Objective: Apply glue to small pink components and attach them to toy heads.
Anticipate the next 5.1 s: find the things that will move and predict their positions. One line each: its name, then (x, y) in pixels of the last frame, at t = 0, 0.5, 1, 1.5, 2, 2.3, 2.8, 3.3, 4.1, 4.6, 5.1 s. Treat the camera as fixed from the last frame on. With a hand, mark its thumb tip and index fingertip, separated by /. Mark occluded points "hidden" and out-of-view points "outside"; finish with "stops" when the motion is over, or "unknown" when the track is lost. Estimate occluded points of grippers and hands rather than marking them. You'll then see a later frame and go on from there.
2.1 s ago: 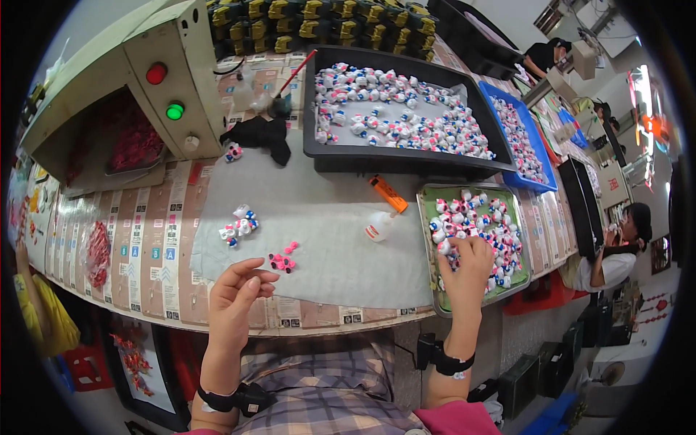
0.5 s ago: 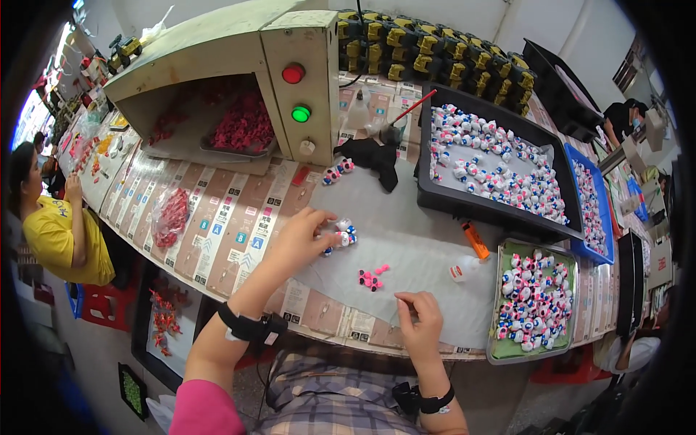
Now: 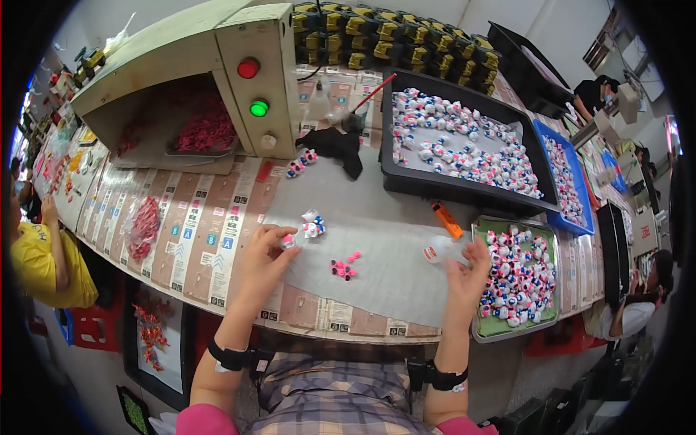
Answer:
white cat toy figure: (289, 241) (354, 293) (365, 293) (369, 293) (375, 298) (375, 298) (375, 298) (376, 297) (320, 277) (308, 269) (335, 278)
translucent glue bottle: (439, 250) (456, 278) (441, 292) (460, 298) (441, 326) (435, 323) (445, 322) (444, 321) (447, 245) (439, 249) (439, 249)
pink toy sunglasses: hidden hidden hidden hidden hidden hidden hidden hidden (342, 266) (348, 267) (360, 287)
left hand: (297, 251)/(294, 234) (363, 305)/(365, 278) (366, 308)/(368, 271) (369, 310)/(369, 280) (376, 316)/(376, 289) unknown
right hand: (455, 260)/(472, 245) (450, 284)/(458, 263) (460, 297)/(435, 278) (463, 312)/(467, 286) (416, 340)/(456, 310) (412, 329)/(443, 309) (427, 336)/(461, 306) (431, 333)/(457, 307) (439, 247)/(453, 229) (364, 268)/(365, 261) (371, 286)/(375, 284)

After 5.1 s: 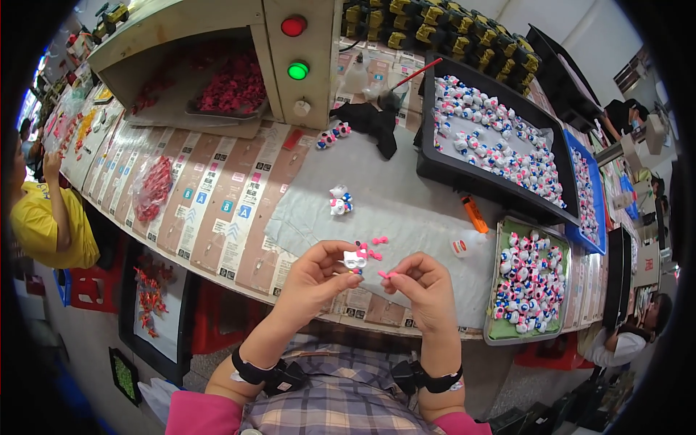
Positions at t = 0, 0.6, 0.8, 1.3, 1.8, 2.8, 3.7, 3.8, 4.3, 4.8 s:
white cat toy figure: (356, 261) (378, 279) (384, 283) (385, 289) (388, 302) (388, 305) (387, 305) (389, 308) (396, 304) (486, 270)
pink toy sunglasses: (385, 275) (390, 294) (388, 290) (388, 293) (392, 308) (394, 309) (393, 310) (395, 312) (400, 301) (491, 269)
left hand: (355, 277)/(354, 250) (377, 297)/(379, 265) (379, 300)/(386, 269) (379, 298)/(388, 275) (378, 309)/(390, 293) (380, 309)/(390, 300) (377, 310)/(388, 299) (378, 312)/(392, 298) (384, 318)/(396, 285) (356, 271)/(361, 244)
right hand: (394, 275)/(398, 272) (401, 294)/(401, 289) (397, 290)/(398, 286) (390, 298)/(399, 293) (385, 315)/(388, 276) (383, 314)/(386, 285) (385, 316)/(385, 289) (388, 316)/(387, 289) (399, 308)/(390, 291) (480, 274)/(486, 263)

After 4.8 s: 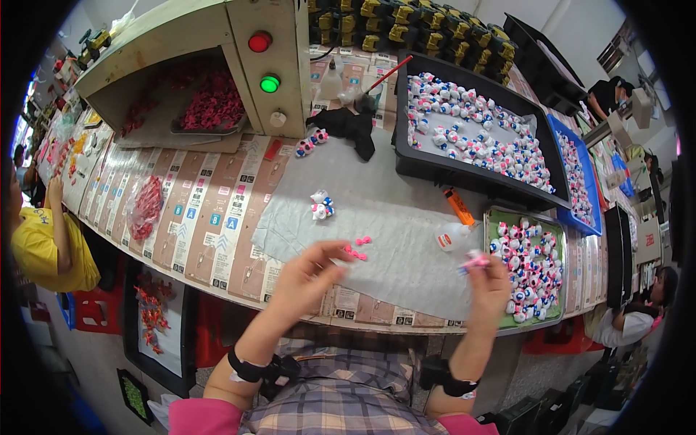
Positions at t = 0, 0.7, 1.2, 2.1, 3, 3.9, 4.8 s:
white cat toy figure: (322, 211) (313, 224) (356, 273) (375, 287) (378, 287) (354, 277) (316, 251)
translucent glue bottle: (452, 237) (452, 237) (462, 261) (444, 315) (454, 314) (470, 245) (448, 239)
left hand: (343, 273)/(346, 246) (314, 232)/(312, 214) (347, 277)/(356, 252) (376, 309)/(379, 277) (378, 303)/(382, 273) (353, 289)/(358, 262) (322, 266)/(315, 239)
right hand: (469, 268)/(474, 256) (451, 251)/(469, 234) (452, 268)/(461, 251) (422, 325)/(458, 293) (440, 325)/(469, 296) (468, 248)/(482, 236) (368, 259)/(372, 252)

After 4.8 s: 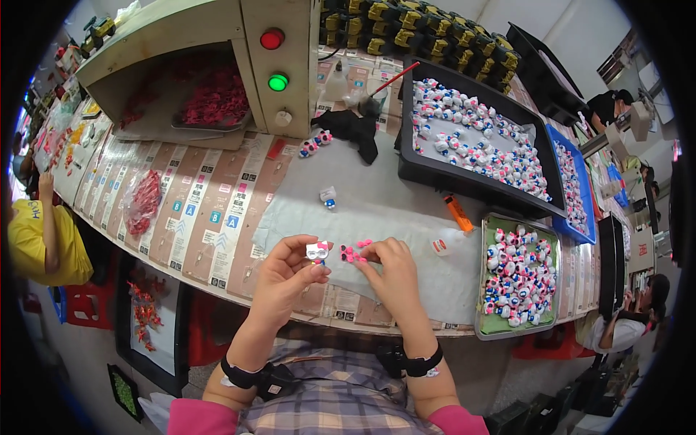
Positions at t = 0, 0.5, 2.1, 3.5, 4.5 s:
white cat toy figure: (318, 252) (360, 269) (378, 299) (378, 305) (380, 304)
pink toy sunglasses: (360, 258) (369, 289) (381, 305) (385, 309) (386, 309)
left hand: (321, 267)/(315, 240) (359, 285)/(358, 257) (368, 306)/(379, 288) (366, 312)/(376, 301) (368, 311)/(382, 293)
right hand: (365, 261)/(370, 254) (374, 294)/(375, 288) (376, 311)/(380, 276) (374, 314)/(371, 286) (383, 316)/(379, 285)

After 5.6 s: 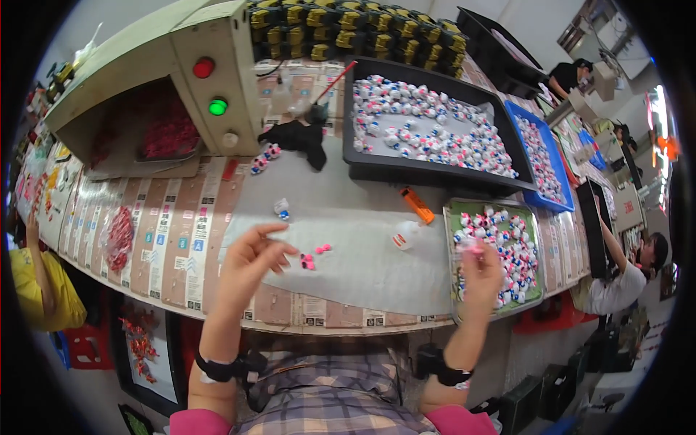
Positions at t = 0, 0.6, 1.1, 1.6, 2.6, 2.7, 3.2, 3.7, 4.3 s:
white cat toy figure: (282, 209) (285, 220) (323, 287) (333, 292) (334, 294) (334, 294) (333, 293) (272, 265) (272, 254)
translucent glue bottle: (406, 235) (406, 235) (429, 247) (434, 296) (406, 313) (410, 311) (405, 309) (417, 225) hidden
left hand: (280, 246)/(285, 227) (289, 231)/(295, 217) (322, 298)/(327, 278) (338, 313)/(338, 276) (342, 314)/(338, 281) (341, 314)/(336, 281) (340, 313)/(335, 280) (287, 281)/(274, 251) (288, 263)/(280, 230)
right hand: (463, 255)/(469, 245) (433, 258)/(446, 233) (423, 252)/(425, 236) (428, 318)/(451, 275) (375, 321)/(413, 293) (386, 322)/(425, 292) (376, 319)/(412, 293) (416, 229)/(431, 217) (424, 214)/(441, 203)

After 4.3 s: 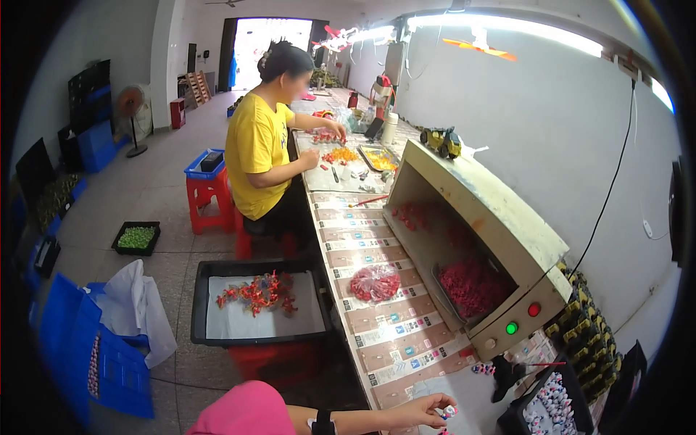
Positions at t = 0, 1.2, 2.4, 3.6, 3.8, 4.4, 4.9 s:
white cat toy figure: (447, 411) outside outside outside stops
left hand: (444, 421)/(456, 404) outside/(462, 434) outside outside outside stops

